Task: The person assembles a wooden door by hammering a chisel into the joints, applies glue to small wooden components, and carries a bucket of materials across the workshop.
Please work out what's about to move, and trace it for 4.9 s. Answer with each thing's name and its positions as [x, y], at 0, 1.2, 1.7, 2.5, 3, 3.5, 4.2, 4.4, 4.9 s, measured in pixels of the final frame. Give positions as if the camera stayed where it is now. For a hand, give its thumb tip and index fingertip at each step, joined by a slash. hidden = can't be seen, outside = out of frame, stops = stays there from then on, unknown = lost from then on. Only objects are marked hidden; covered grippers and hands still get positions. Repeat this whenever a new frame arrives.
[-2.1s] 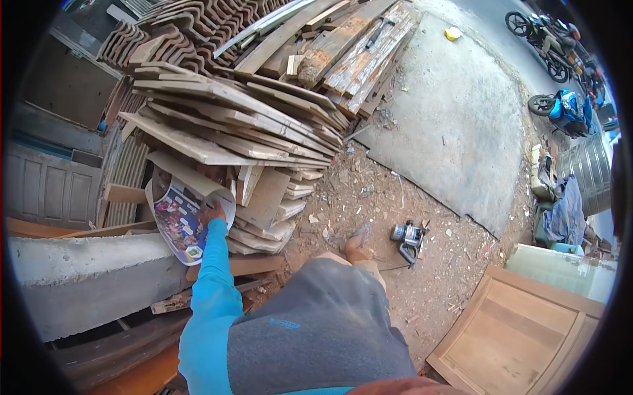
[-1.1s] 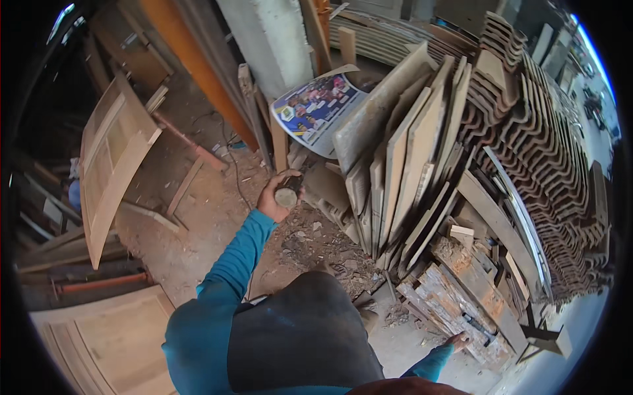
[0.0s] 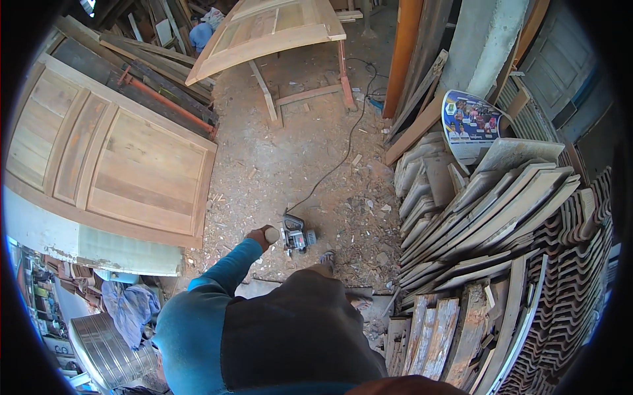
wide chisel with dark handle and mushroomed end: [271, 235] [276, 129] [336, 59] [340, 41] [342, 41] [342, 41] [344, 43] [344, 44] [324, 2]
claw hammer with black grip: hidden [397, 150] [399, 79] [328, 19] [318, 4] [315, 12] [317, 16] stops
left hand: [274, 240]/[270, 230] [275, 135]/[276, 123] [340, 66]/[349, 63] [343, 49]/[355, 39] [344, 50]/[349, 40] [345, 49]/[348, 41] [349, 50]/[351, 43] [348, 51]/[352, 43] outside
right hand: [426, 322]/[425, 329] [391, 195]/[394, 200] [406, 125]/[405, 133] [358, 77]/[355, 81] [345, 65]/[344, 69] [327, 59]/[324, 64] [327, 63]/[323, 68] [333, 65]/[329, 70] [348, 70]/[343, 75]

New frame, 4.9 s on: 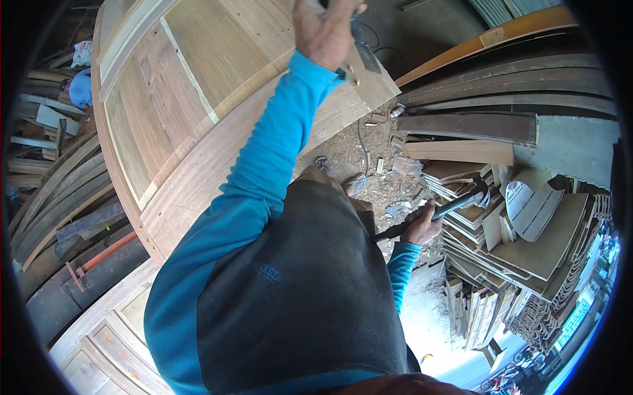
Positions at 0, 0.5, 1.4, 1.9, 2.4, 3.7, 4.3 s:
wide chisel with dark handle and mushroomed end: [354, 30] [304, 66] [313, 49] [310, 52] [262, 48] [408, 104] [404, 109]
claw hammer with black grip: [443, 210] [460, 138] outside outside [354, 105] [447, 175] [464, 212]
left hand: outside [282, 47]/[275, 49] [312, 35]/[299, 30] [311, 40]/[298, 33] [246, 36]/[240, 34] [441, 143]/[453, 119] [428, 146]/[432, 119]
right hand: [433, 200]/[428, 209] [444, 143]/[445, 154] outside outside [381, 104]/[376, 86] [434, 182]/[431, 191] [449, 203]/[444, 203]

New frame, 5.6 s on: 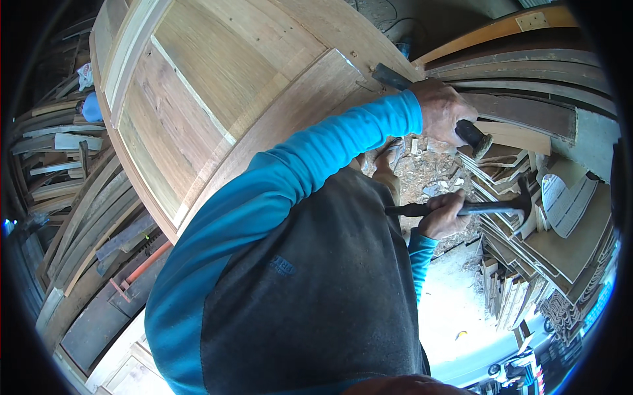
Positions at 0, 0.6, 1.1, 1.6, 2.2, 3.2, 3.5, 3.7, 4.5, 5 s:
wide chisel with dark handle and mushroomed end: [435, 109] [439, 92] [307, 33] [312, 47] [317, 47] [249, 59] [230, 65] [227, 81] [375, 9] [422, 85]
claw hammer with black grip: [473, 208] [477, 187] [491, 162] outside hidden [398, 69] [490, 90] [505, 86] [510, 103] [501, 159]
left hand: [461, 152]/[465, 120] [475, 132]/[474, 102] [276, 7]/[270, 12] [316, 31]/[295, 33] [323, 36]/[298, 38] [191, 44]/[188, 46] [208, 58]/[199, 62] [205, 76]/[198, 78] [410, 23]/outside [457, 117]/[457, 90]
right hand: [461, 188]/[453, 195] [459, 181]/[453, 194] [476, 163]/[474, 171] [385, 15]/[425, 10] [208, 17]/outside [443, 77]/[401, 49] [501, 91]/[476, 66] [527, 110]/[517, 79] [506, 122]/[511, 115] [495, 170]/[491, 171]

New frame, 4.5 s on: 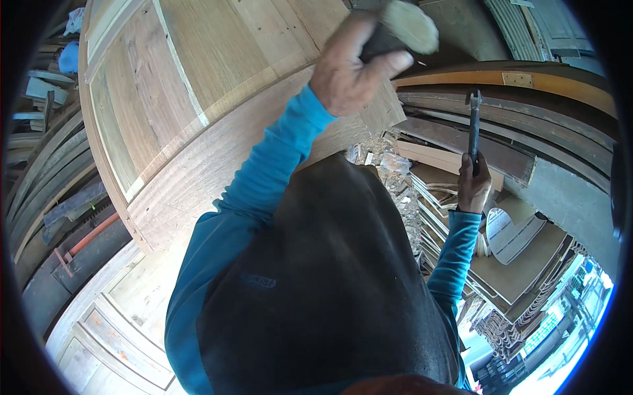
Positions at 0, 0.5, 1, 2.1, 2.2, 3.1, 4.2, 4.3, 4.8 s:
wide chisel with dark handle and mushroomed end: [391, 41] [398, 110] [396, 105] [315, 38] [311, 37] [305, 33] [307, 38] [304, 38] [316, 40]
claw hammer with black grip: [474, 141] [454, 187] [426, 175] [461, 160] [465, 145] outside outside hidden outside
left hand: [416, 64]/[404, 21] [422, 144]/[428, 121] [419, 130]/[424, 113] outside outside [294, 5]/[276, 5] [290, 12]/[279, 17] [286, 12]/[277, 18] [295, 12]/[288, 14]
right hand: [466, 156]/[471, 151] [447, 195]/[442, 195] [411, 172]/[412, 178] [449, 156]/[448, 165] [451, 141]/[452, 151] outside outside outside outside

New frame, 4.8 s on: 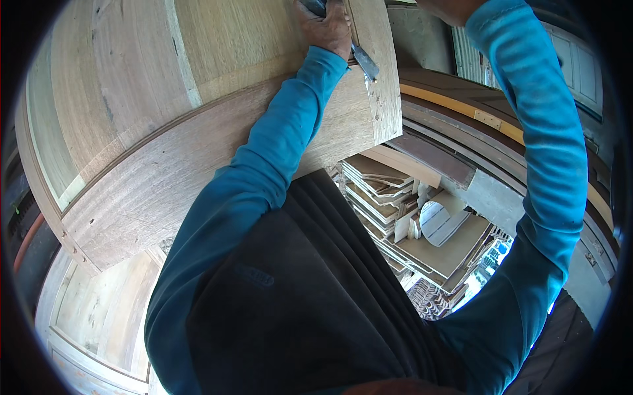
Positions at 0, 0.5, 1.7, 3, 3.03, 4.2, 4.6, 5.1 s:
wide chisel with dark handle and mushroomed end: [346, 36] [287, 15] [124, 275] [127, 296] stops
claw hammer with black grip: [527, 31] [496, 31] [276, 277] [165, 312] [164, 311] [167, 300] [170, 307] [175, 320]
left hand: outside outside [155, 287]/[150, 272] [150, 311]/[147, 310] [150, 311]/[147, 309] [149, 310]/[146, 309] [142, 305]/[139, 306] [147, 309]/[143, 309]
right hand: outside [475, 48]/[492, 63] [266, 281]/[266, 283] [157, 314]/[159, 313] [159, 315]/[161, 314] [158, 300]/[163, 298] [163, 310]/[168, 308] [161, 315]/[160, 310]

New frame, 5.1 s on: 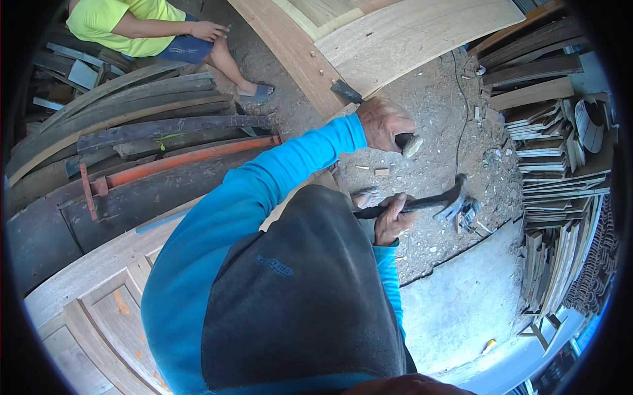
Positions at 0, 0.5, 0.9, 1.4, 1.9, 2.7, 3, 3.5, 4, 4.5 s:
wide chisel with dark handle and mushroomed end: [378, 118] [358, 79] [274, 63] [300, 53] [299, 52] [295, 54] [302, 35] [267, 61] [221, 87] [220, 82]
claw hammer with black grip: [420, 204] [442, 224] [441, 172] [356, 33] hidden hidden [424, 22] [480, 163] [402, 97] [351, 132]
left hand: [403, 147]/[404, 133] [379, 98]/[377, 73] [253, 42]/[245, 43] [286, 25]/[271, 17] [287, 28]/[277, 26] [276, 30]/[272, 30] [318, 48]/[294, 32] [280, 60]/[258, 56] [237, 78]/[225, 75] [242, 71]/[218, 70]
right hand: [402, 195]/[396, 198] [434, 216]/[427, 224] [431, 166]/[428, 176] [357, 48]/[370, 43] outside outside [412, 31]/[424, 34] [473, 167]/[473, 171] [398, 96]/[389, 108] [355, 145]/[357, 139]

